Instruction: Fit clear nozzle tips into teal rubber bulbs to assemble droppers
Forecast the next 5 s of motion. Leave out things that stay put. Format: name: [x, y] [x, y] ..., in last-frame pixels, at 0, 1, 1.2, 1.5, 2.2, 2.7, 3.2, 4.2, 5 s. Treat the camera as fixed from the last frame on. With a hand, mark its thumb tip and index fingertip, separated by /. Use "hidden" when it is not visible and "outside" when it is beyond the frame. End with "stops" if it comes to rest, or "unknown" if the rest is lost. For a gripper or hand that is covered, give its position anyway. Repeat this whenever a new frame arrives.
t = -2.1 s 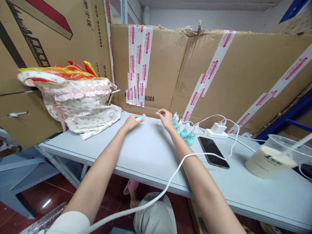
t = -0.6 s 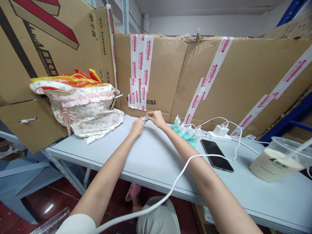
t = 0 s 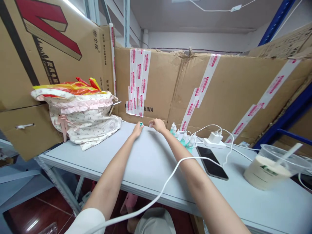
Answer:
clear nozzle tip: [149, 125] [147, 128] [147, 129] [155, 130] stops
teal rubber bulb: hidden hidden hidden hidden hidden hidden hidden [162, 139] [149, 124]
clear nozzle tip: hidden hidden hidden hidden hidden hidden hidden [164, 139] [150, 119]
small white cap: hidden hidden hidden hidden hidden hidden hidden [180, 132] [168, 134]
left hand: [143, 126]/[143, 125] [143, 130]/[143, 126] [144, 130]/[142, 126] [144, 131]/[141, 125] [144, 132]/[142, 126] [143, 122]/[140, 119] [156, 129]/[156, 125] [172, 137]/[169, 138] [155, 122]/[152, 122]
right hand: [152, 126]/[149, 124] [147, 131]/[145, 126] [148, 131]/[147, 124] [155, 136]/[155, 130] [156, 135]/[155, 132] [172, 122]/[173, 120] [194, 145]/[193, 140] [181, 133]/[179, 136] [168, 134]/[167, 134]

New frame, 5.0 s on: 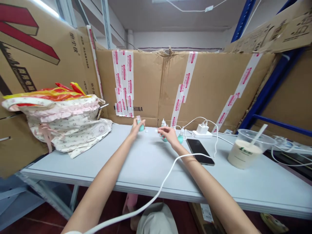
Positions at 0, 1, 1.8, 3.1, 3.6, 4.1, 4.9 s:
teal rubber bulb: [138, 123] [132, 121] [139, 129] [140, 130] [139, 129] [142, 131] [144, 129]
clear nozzle tip: [138, 118] [133, 117] [144, 128] [146, 129] [146, 129] [148, 132] [150, 129]
small white cap: [157, 131] [147, 128] hidden hidden hidden hidden hidden
left hand: [144, 121]/[141, 121] [135, 121]/[132, 121] [145, 130]/[144, 131] [146, 131]/[146, 131] [145, 131]/[146, 131] [147, 135]/[148, 133] [150, 132]/[149, 130]
right hand: [157, 131]/[157, 131] [147, 132]/[148, 131] [147, 128]/[148, 128] [148, 130]/[149, 130] [148, 130]/[149, 128] [151, 133]/[151, 133] [153, 129]/[153, 129]

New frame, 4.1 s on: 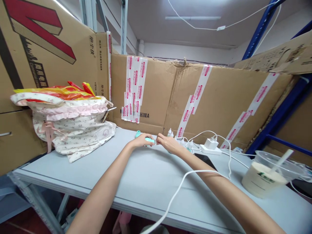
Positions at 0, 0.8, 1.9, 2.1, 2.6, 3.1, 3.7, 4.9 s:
teal rubber bulb: [149, 140] [151, 138] [151, 142] [151, 142] [153, 144] [158, 146] [157, 146] [164, 156]
clear nozzle tip: [155, 141] [158, 139] [158, 142] [158, 144] [160, 146] [165, 150] [164, 150] [171, 162]
left hand: [154, 145]/[154, 143] [158, 143]/[157, 140] [158, 145]/[157, 146] [158, 145]/[157, 146] [159, 148]/[159, 148] [165, 152]/[165, 152] [164, 152]/[164, 152] [171, 160]/[170, 160]
right hand: [158, 143]/[158, 143] [161, 140]/[161, 139] [162, 141]/[161, 143] [160, 145]/[160, 143] [166, 148]/[164, 149] [169, 152]/[168, 151] [169, 153]/[168, 153] [173, 157]/[172, 158]

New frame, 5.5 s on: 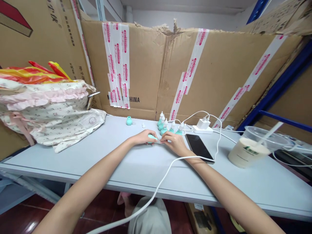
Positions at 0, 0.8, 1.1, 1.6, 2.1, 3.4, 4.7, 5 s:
teal rubber bulb: [151, 137] [152, 138] [151, 139] [151, 137] [150, 132] [122, 118] [95, 109] [108, 114]
clear nozzle tip: [158, 141] [159, 139] [159, 140] [160, 139] [157, 132] [126, 112] [95, 100] [110, 107]
left hand: [158, 141]/[158, 141] [158, 140]/[157, 140] [159, 140]/[157, 140] [160, 139]/[157, 140] [158, 132]/[157, 134] [125, 113]/[124, 114] [93, 102]/[97, 104] [108, 107]/[111, 109]
right hand: [162, 141]/[161, 142] [164, 139]/[160, 140] [164, 139]/[161, 140] [167, 135]/[165, 137] [177, 126]/[175, 129] [122, 152]/[121, 146] [109, 146]/[110, 145] [138, 123]/[136, 121]

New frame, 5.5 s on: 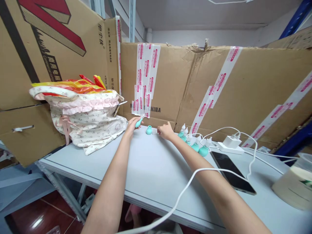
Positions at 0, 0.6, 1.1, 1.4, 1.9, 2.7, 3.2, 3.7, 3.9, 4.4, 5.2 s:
teal rubber bulb: [138, 124] [139, 124] [139, 124] [140, 125] [141, 125] [153, 126] [149, 122] [145, 127] [148, 129] stops
clear nozzle tip: [142, 118] [143, 118] [143, 118] [144, 119] [145, 119] [157, 125] [159, 119] [155, 130] stops
left hand: [141, 118]/[142, 119] [142, 118]/[142, 120] [142, 118]/[143, 119] [143, 119]/[143, 120] [145, 119]/[144, 120] [153, 128]/[155, 130] [150, 122]/[151, 125] [151, 128]/[149, 126] [151, 133]/[147, 132] [148, 138]/[145, 134] [149, 138]/[147, 132]
right hand: [161, 133]/[159, 133] [160, 135]/[161, 134] [159, 133]/[160, 131] [155, 132]/[155, 127] [155, 129]/[154, 125] [157, 127]/[155, 125] [161, 122]/[159, 118] [159, 134]/[152, 133] [158, 134]/[151, 133] [158, 134]/[155, 131] [157, 134]/[153, 131]

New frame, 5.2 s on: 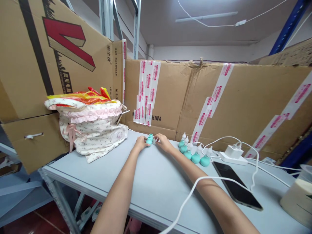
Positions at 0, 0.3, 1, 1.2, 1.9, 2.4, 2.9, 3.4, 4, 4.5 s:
clear nozzle tip: [155, 140] [155, 140] [164, 145] hidden hidden hidden hidden hidden hidden hidden
teal rubber bulb: hidden hidden hidden hidden [178, 157] [183, 161] [175, 154] [176, 155] [175, 153] [176, 157]
clear nozzle tip: hidden hidden hidden hidden [182, 157] [187, 164] [181, 155] [183, 155] [182, 154] [182, 158]
small white cap: hidden hidden hidden hidden [206, 148] [194, 154] [189, 156] hidden hidden hidden
left hand: [150, 146]/[148, 140] [150, 146]/[148, 141] [152, 137]/[148, 130] [168, 146]/[167, 134] [189, 156]/[181, 159] [190, 159]/[194, 149] [180, 152]/[182, 150] [188, 157]/[185, 154] [185, 154]/[183, 153] [181, 157]/[181, 156]
right hand: [157, 142]/[153, 139] [159, 142]/[155, 139] [193, 147]/[191, 142] [193, 148]/[192, 147] [207, 147]/[202, 150] [197, 154]/[192, 155] [189, 156]/[184, 153] [190, 156]/[186, 154] [190, 156]/[185, 152] [187, 158]/[184, 157]

